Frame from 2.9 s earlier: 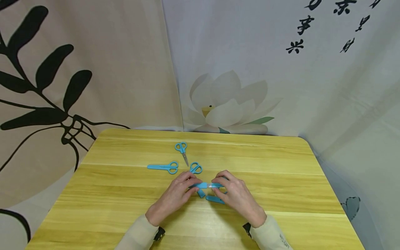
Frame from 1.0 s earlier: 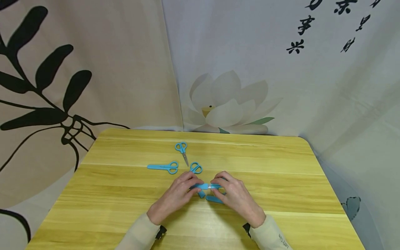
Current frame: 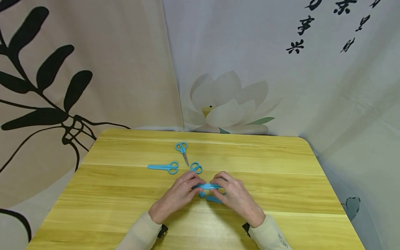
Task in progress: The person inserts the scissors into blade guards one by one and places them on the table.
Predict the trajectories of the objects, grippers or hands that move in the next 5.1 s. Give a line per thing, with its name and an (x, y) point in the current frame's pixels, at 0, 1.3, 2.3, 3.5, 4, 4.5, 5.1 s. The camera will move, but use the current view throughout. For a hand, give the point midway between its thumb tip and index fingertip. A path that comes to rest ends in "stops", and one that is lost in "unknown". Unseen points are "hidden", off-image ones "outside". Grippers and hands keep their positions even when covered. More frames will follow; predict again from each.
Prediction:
blue-handled scissors: (211, 186) (209, 187) (171, 181) (162, 182) stops
blue plastic blade guard: (202, 186) (197, 186) (158, 180) (151, 181) stops
left hand: (201, 188) (196, 189) (160, 182) (152, 181) (152, 182) (153, 181) (147, 179)
right hand: (207, 188) (203, 187) (215, 180) unknown

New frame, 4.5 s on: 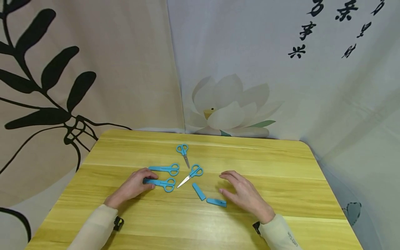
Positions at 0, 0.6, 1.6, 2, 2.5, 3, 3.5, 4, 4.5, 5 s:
blue-handled scissors: (191, 176) (191, 176) (190, 177) (191, 175) (194, 174) (208, 169) (219, 174) (228, 177) (232, 179) (232, 179)
left hand: (154, 182) (149, 180) (148, 190) (150, 190) (154, 190) (167, 187) (181, 190) (196, 191) (201, 192) (199, 193)
right hand: (216, 183) (201, 176) (187, 177) (188, 177) (192, 175) (206, 171) (216, 176) (225, 178) (229, 180) (229, 180)

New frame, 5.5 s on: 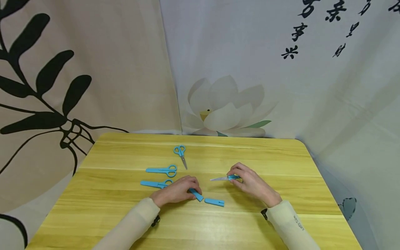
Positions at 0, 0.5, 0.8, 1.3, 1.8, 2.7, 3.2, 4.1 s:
blue-handled scissors: (227, 178) (227, 180) (227, 181) (226, 183) (224, 185) (220, 187) stops
right hand: (225, 180) (225, 182) (225, 182) (224, 184) (223, 187) (218, 189) (217, 189) (215, 189)

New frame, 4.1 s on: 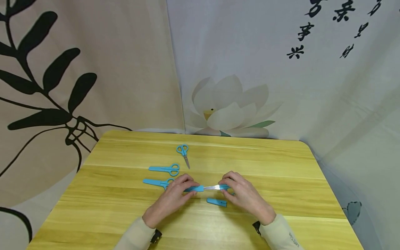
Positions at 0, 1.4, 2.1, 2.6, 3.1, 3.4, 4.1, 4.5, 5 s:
right hand: (217, 189) (213, 189) (212, 189) (210, 189) stops

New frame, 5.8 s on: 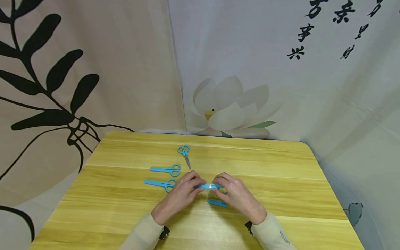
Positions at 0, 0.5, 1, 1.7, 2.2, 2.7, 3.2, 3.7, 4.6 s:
blue-handled scissors: (212, 186) (212, 186) (212, 187) (205, 188) (186, 187) (172, 190) (160, 198) stops
blue plastic blade guard: (202, 186) (203, 186) (202, 187) (195, 186) (175, 185) (161, 188) (149, 195) (145, 197) (147, 198)
left hand: (202, 187) (202, 187) (203, 188) (192, 187) (174, 186) (161, 189) (150, 196) stops
right hand: (208, 187) (207, 187) (207, 188) (210, 185) (216, 181) (218, 180) (218, 179) (216, 180) (214, 181)

